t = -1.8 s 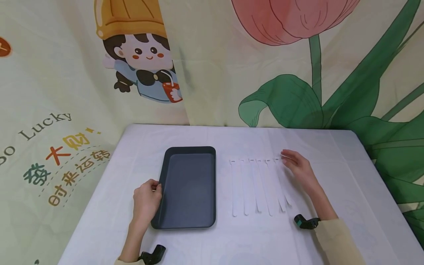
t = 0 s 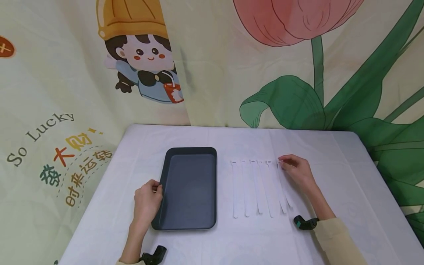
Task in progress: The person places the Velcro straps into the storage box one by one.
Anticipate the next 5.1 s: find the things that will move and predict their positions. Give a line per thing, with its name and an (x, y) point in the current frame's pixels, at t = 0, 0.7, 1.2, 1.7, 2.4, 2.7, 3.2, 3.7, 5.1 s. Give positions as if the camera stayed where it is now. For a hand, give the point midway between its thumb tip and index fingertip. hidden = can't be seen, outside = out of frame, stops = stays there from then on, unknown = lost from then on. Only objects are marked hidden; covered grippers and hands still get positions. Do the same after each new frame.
white Velcro strap: (283, 185) (284, 185) (288, 185) (288, 188) (269, 191) (261, 191) (246, 190) (233, 187) (194, 185)
right hand: (268, 160) (271, 157) (275, 156) (273, 154) (255, 155) (248, 154) (233, 154) (221, 152) (185, 151)

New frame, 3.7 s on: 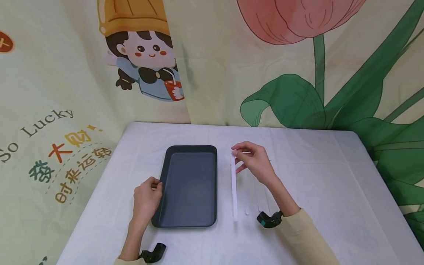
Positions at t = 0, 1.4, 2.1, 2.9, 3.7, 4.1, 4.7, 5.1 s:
white Velcro strap: (234, 185) (195, 183) (182, 185) (173, 188) (169, 193) stops
right hand: (222, 150) (186, 149) (174, 154) (165, 158) (161, 165) (161, 165) (164, 162) (171, 161)

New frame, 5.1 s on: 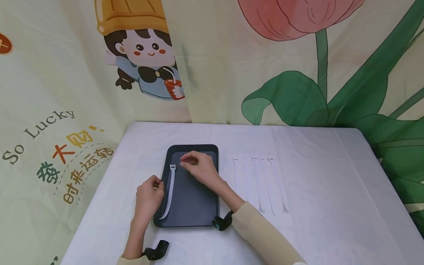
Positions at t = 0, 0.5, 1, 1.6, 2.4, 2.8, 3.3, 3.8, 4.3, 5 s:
right hand: (171, 161) (186, 161) (209, 160) (227, 157) (228, 153) (226, 155) (224, 157) (223, 156) (222, 154) (219, 148)

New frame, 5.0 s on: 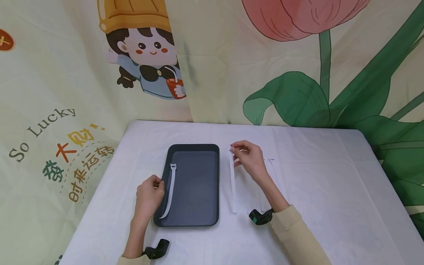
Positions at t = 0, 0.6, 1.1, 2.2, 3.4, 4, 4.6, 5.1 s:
white Velcro strap: (233, 181) (222, 179) (208, 178) (187, 180) (176, 186) stops
right hand: (220, 148) (209, 145) (198, 144) (180, 148) (170, 156) (172, 156) (176, 152) (183, 153)

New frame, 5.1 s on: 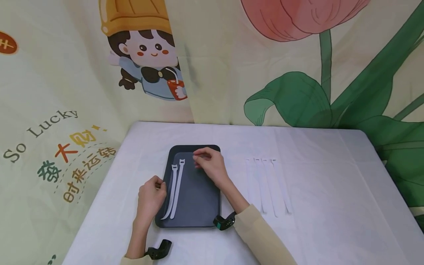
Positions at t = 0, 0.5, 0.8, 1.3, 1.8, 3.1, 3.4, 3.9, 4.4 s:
right hand: (184, 155) (198, 157) (211, 156) (233, 153) (239, 151) (237, 155) stops

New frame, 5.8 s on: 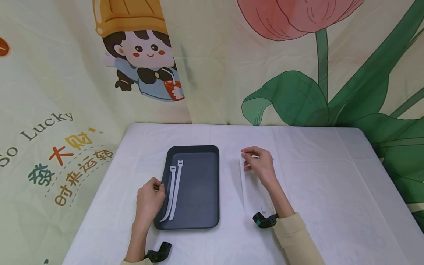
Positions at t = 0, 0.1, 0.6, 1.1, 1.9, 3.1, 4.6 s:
white Velcro strap: (243, 185) (242, 185) (234, 184) (223, 183) (209, 182) (192, 188) (185, 194)
right hand: (231, 152) (230, 152) (224, 151) (214, 150) (199, 149) (184, 156) (177, 162)

